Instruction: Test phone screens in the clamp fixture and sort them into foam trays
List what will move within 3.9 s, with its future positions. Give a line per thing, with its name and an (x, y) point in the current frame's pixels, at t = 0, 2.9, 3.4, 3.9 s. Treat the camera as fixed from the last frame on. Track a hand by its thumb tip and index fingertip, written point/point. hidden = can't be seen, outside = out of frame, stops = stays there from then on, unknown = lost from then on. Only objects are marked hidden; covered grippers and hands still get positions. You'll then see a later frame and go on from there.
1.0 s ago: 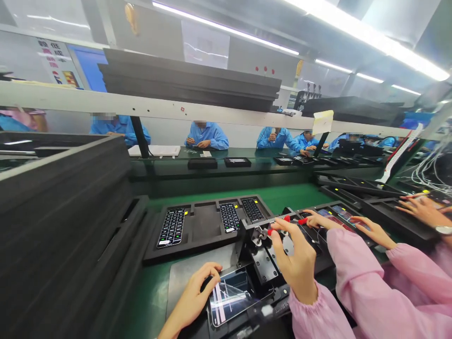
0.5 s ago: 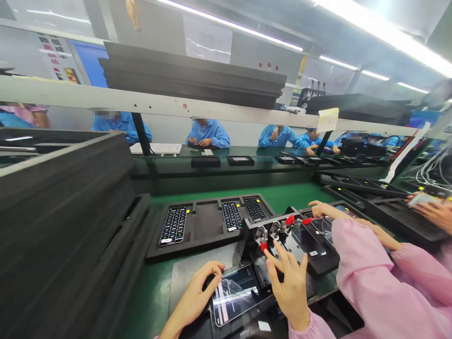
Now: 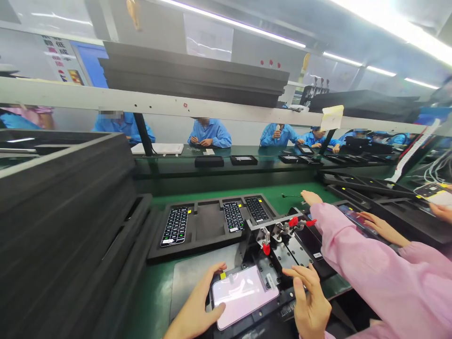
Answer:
left hand: (217, 304)/(223, 266) (246, 203)/(264, 200) (262, 207)/(264, 204) (251, 208)/(263, 205)

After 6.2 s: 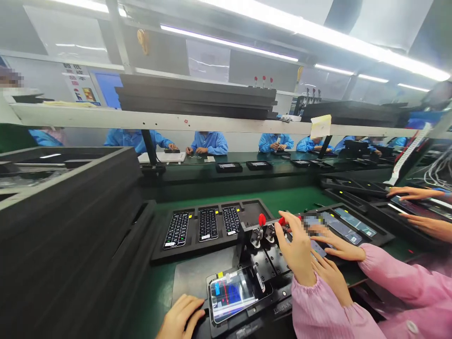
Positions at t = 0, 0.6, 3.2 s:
red-handled toggle clamp: (281, 222) (284, 243) (281, 240)
right hand: (313, 270)/(300, 258) (300, 266)/(293, 249) (273, 244)/(274, 238)

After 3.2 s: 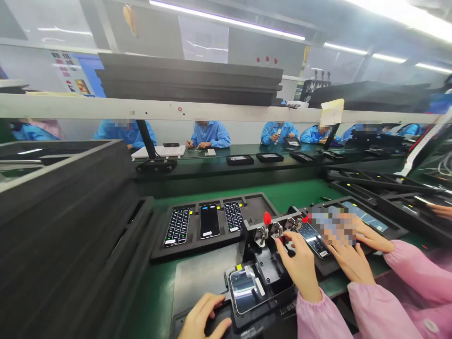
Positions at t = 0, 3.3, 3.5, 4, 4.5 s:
black sliding phone holder: (263, 306) (263, 306) (259, 297) (265, 297) (272, 302)
left hand: (226, 319)/(227, 303) (216, 261)/(210, 235) (234, 307)/(228, 284) (245, 306)/(243, 291) (242, 297)/(240, 293)

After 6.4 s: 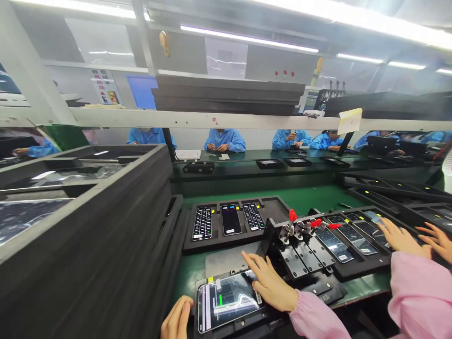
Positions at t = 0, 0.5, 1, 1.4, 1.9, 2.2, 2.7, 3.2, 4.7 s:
smartphone with yellow tag: (231, 219) (231, 219) (231, 219) (231, 219) (230, 224) (230, 216) (237, 202) (236, 264) (257, 289)
smartphone with yellow tag: (229, 300) (225, 302) (279, 177) (285, 193) (275, 210) stops
right hand: (256, 285)/(241, 254) (237, 329)/(209, 273) (275, 187)/(288, 152) (276, 191)/(282, 175) (266, 206)/(272, 193) (267, 212)/(270, 196) (251, 183)/(248, 182) (242, 264)/(236, 260) (293, 221)/(292, 216)

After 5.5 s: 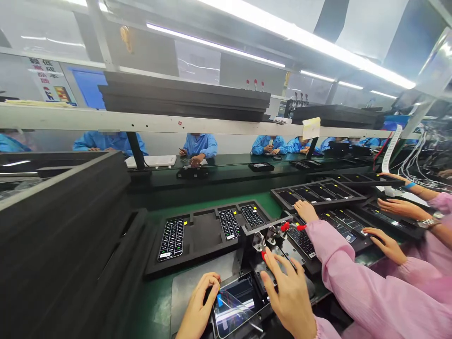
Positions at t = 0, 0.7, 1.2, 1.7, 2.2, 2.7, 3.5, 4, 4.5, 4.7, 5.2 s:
smartphone with yellow tag: (239, 304) (240, 299) (241, 299) (241, 301) (241, 301) (242, 300) (241, 301) (239, 300) (237, 301) (240, 299) (249, 292)
red-handled toggle clamp: (264, 255) (261, 250) (261, 249) (261, 250) (260, 250) (261, 250) (258, 250) (254, 251) (259, 223) stops
black sliding phone holder: (246, 323) (246, 323) (246, 323) (246, 323) (246, 323) (246, 323) (246, 323) (246, 323) (246, 316) (254, 313) (266, 305)
left hand: (218, 285)/(220, 292) (216, 291)/(219, 278) (216, 292)/(219, 279) (217, 293)/(219, 279) (217, 294)/(219, 280) (216, 294)/(219, 280) (221, 338)/(222, 284) (224, 321)/(226, 286) outside/(222, 283) outside/(231, 283) (228, 336)/(233, 281)
right hand: (265, 273)/(266, 250) (262, 253)/(261, 256) (261, 253)/(263, 255) (261, 253)/(262, 255) (259, 252)/(263, 258) (258, 251)/(266, 258) (258, 252)/(265, 257) (257, 253)/(265, 258) (273, 249)/(279, 237) (281, 238)/(291, 230) (283, 238)/(286, 223)

